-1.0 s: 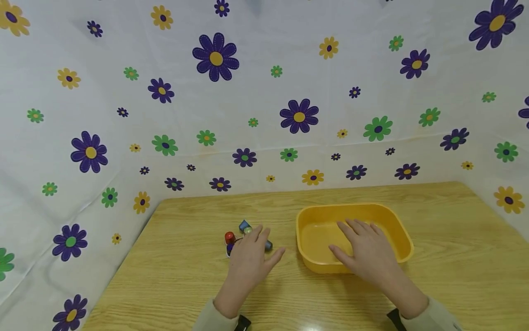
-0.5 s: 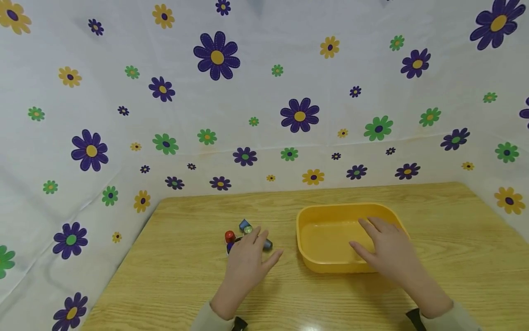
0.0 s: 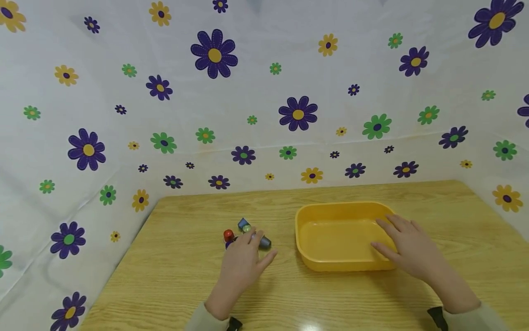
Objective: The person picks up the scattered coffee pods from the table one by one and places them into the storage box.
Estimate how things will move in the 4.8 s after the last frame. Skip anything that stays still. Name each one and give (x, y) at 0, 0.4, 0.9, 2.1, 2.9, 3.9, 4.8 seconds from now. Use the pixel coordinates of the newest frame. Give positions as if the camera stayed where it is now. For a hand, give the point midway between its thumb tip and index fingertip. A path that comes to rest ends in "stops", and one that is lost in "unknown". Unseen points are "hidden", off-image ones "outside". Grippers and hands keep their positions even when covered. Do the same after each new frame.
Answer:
red coffee pod: (228, 234) (228, 234) (228, 234) (228, 234) (229, 232) (224, 223) (245, 218)
left hand: (261, 237) (255, 235) (242, 234) (222, 226) (225, 229) (220, 221) (238, 216)

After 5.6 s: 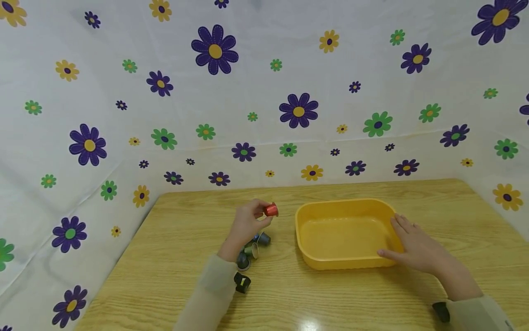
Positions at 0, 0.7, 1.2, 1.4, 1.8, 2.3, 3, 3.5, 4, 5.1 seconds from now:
red coffee pod: (271, 211) (287, 212) (296, 211) (300, 212) (309, 211) (315, 214) (328, 215) (338, 217) (346, 219) (370, 227)
left hand: (263, 209) (279, 211) (287, 210) (290, 211) (299, 210) (304, 213) (316, 215) (325, 216) (334, 217) (355, 224)

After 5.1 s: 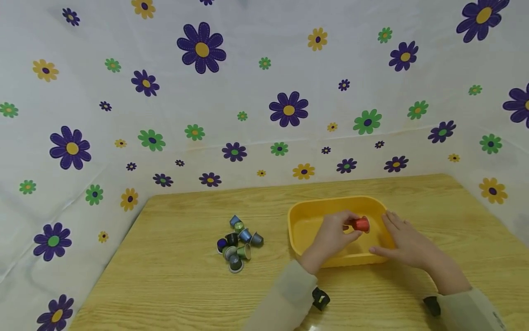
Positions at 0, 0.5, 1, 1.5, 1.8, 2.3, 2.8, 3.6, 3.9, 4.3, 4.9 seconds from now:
red coffee pod: (361, 224) (369, 232) (374, 235) (374, 235) (370, 240) (363, 249) stops
left hand: (347, 222) (356, 228) (361, 232) (360, 232) (359, 230) (358, 229) (345, 226) (304, 230) (286, 230) (273, 224) (252, 215)

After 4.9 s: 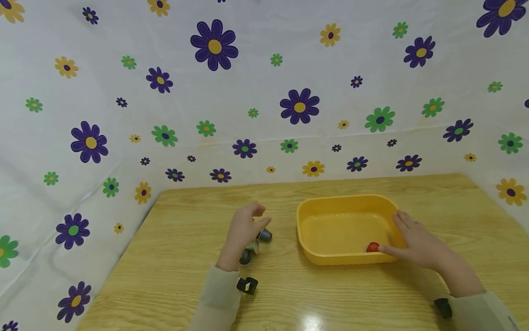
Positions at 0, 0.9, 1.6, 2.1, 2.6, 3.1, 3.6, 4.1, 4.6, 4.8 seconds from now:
dark gray-blue coffee pod: (265, 235) (265, 235) (273, 241) (274, 241) (275, 243) (275, 243) (276, 238) (276, 231) (277, 222) (276, 217)
left hand: (261, 212) (262, 229) (268, 238) (269, 240) (271, 241) (270, 242) (271, 236) (271, 229) (272, 220) (271, 216)

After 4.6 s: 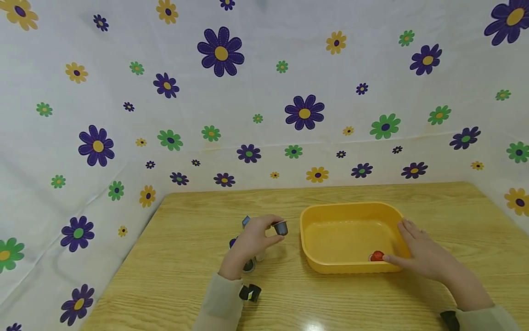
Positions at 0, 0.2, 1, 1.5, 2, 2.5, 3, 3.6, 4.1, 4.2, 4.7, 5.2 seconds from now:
dark gray-blue coffee pod: (281, 228) (280, 223) (287, 222) (307, 222) (324, 222) (341, 226) (355, 233) (358, 238) (359, 241) stops
left hand: (276, 225) (275, 222) (280, 220) (300, 220) (316, 222) (332, 227) (344, 232) (347, 236) (348, 240) stops

